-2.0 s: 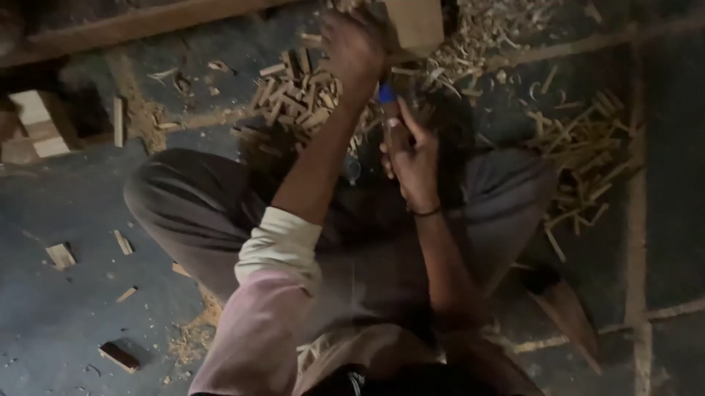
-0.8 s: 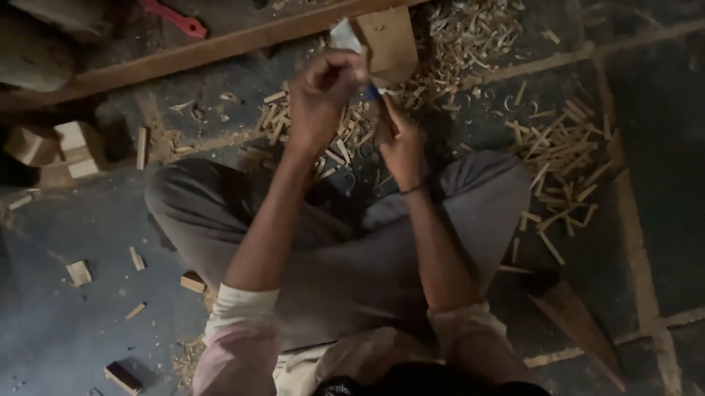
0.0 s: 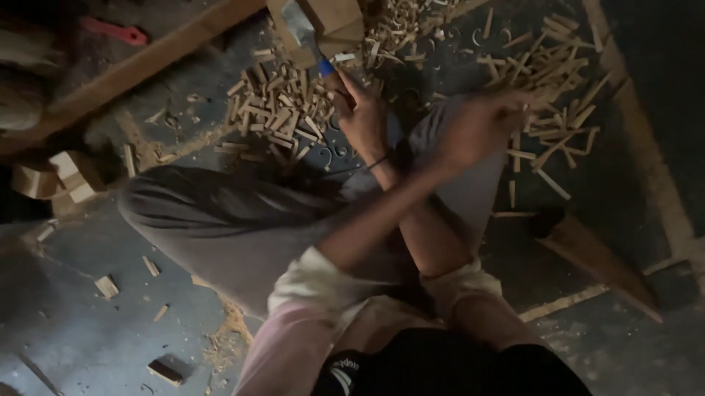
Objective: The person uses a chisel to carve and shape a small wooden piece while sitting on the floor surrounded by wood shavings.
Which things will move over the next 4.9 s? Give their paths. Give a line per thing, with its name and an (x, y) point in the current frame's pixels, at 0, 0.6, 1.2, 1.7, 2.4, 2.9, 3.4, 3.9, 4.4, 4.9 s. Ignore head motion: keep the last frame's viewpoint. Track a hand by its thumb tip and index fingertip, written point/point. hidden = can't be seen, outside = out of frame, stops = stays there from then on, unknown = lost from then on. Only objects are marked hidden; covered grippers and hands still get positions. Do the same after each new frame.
chisel with wooden handle and blue collar: (326, 68) (452, 52) (433, 49) (430, 52) (410, 37) (374, 101) (385, 87) (399, 86) (430, 97) (355, 167)
small wooden peg: hidden hidden hidden hidden (358, 112) (340, 123) (345, 137) (343, 133) (354, 123) (343, 122)
small wooden peg: hidden hidden hidden hidden (349, 113) (334, 124) (329, 134) (281, 120) hidden hidden
left hand: (526, 117)/(537, 98) (356, 91)/(354, 84) (363, 99)/(363, 95) (395, 105)/(374, 95) (351, 120)/(357, 99) (328, 135)/(329, 115) (327, 141)/(327, 138) (288, 119)/(293, 120) (317, 140)/(321, 136) (342, 129)/(344, 150)
right hand: (331, 95)/(339, 67) (455, 54)/(463, 37) (436, 57)/(442, 38) (431, 52)/(439, 35) (399, 57)/(400, 34) (344, 130)/(360, 108) (353, 133)/(363, 113) (358, 128)/(368, 113) (367, 126)/(388, 107) (347, 154)/(350, 151)

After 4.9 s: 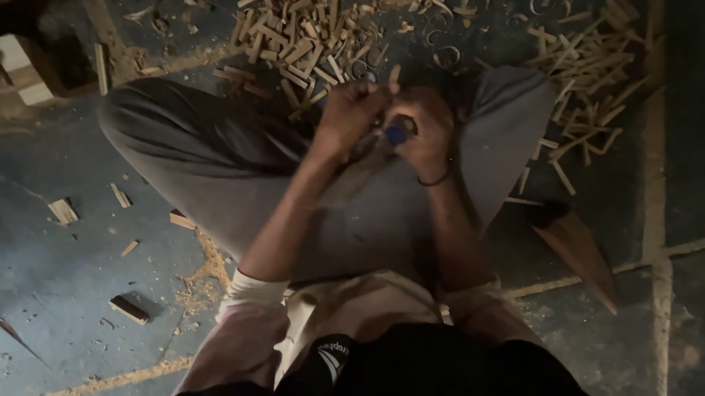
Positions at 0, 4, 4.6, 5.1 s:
chisel with wooden handle and blue collar: (397, 133) (380, 15) outside (397, 35)
small wooden peg: (394, 79) hidden hidden outside
right hand: (389, 116)/(396, 115) (380, 55)/(393, 22) (397, 43)/(406, 7) (391, 55)/(403, 23)

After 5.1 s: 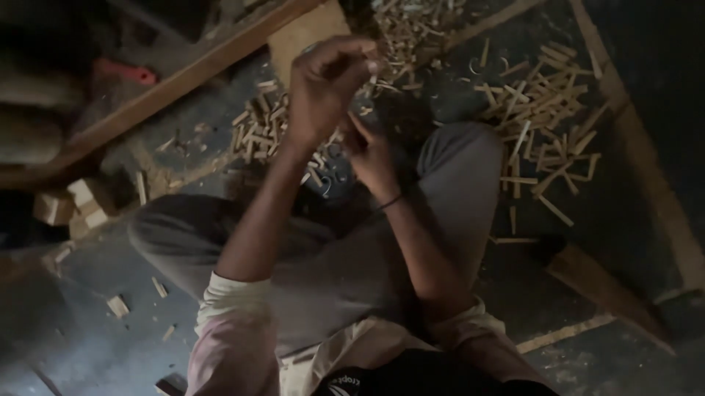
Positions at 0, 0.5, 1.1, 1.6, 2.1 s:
chisel with wooden handle and blue collar: (345, 121) (340, 112) (340, 112) (340, 111) (350, 106)
small wooden peg: (376, 64) (352, 104) (344, 103) (310, 64) (296, 23)
left hand: (373, 61)/(375, 43) (339, 105)/(349, 86) (346, 115)/(347, 87) (309, 73)/(307, 64) (286, 21)/(288, 41)
right hand: (343, 136)/(349, 111) (345, 139)/(347, 130) (343, 138)/(343, 121) (344, 141)/(352, 113) (353, 129)/(360, 106)

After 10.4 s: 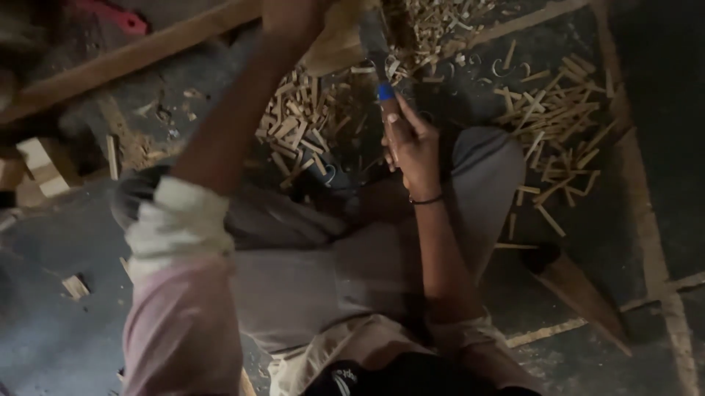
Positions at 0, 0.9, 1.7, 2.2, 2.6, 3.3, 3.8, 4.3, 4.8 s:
chisel with wooden handle and blue collar: (384, 92) (359, 86) (345, 42) (373, 69) (378, 75) (386, 99) (391, 105) (390, 103) (375, 96)
small wooden peg: hidden hidden hidden hidden (342, 55) (384, 191) (379, 166) (359, 89) (330, 16)
left hand: outside/(314, 0) outside unknown
right hand: (391, 115)/(394, 93) (368, 110)/(371, 82) (353, 71)/(358, 42) (378, 93)/(383, 69) (381, 102)/(387, 79) (391, 122)/(394, 101) (397, 127)/(398, 107) (394, 124)/(401, 103) (384, 123)/(388, 100)

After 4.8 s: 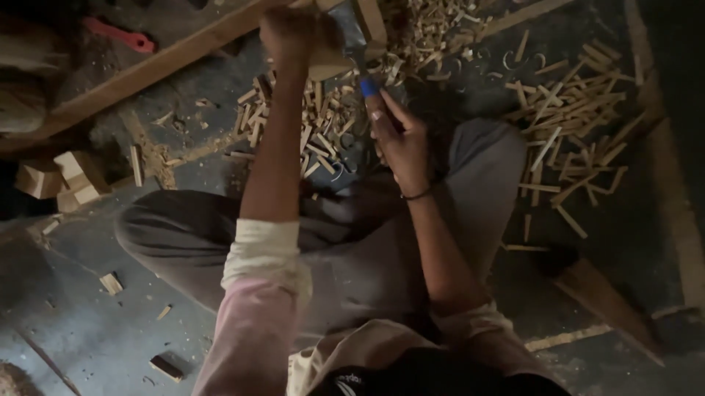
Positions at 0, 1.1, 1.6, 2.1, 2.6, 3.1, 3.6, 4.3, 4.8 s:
chisel with wooden handle and blue collar: (368, 87) (359, 73) (383, 75) (370, 101) (360, 104) (356, 106) (350, 97) (353, 108) (428, 112)
small wooden peg: (324, 6) hidden hidden hidden hidden hidden hidden (327, 74) (365, 199)
left hand: (303, 14)/(302, 18) (330, 21)/(310, 25) (316, 24)/(306, 23) (307, 15)/(300, 24) (314, 8)/(295, 8) (320, 33)/(307, 42) (316, 29)/(295, 26) (316, 89)/(312, 84) (364, 209)/(366, 198)
right hand: (377, 114)/(382, 91) (364, 95)/(369, 71) (387, 103)/(396, 77) (375, 127)/(380, 101) (370, 129)/(372, 104) (362, 126)/(365, 104) (358, 113)/(358, 94) (360, 138)/(367, 109) (426, 132)/(434, 114)

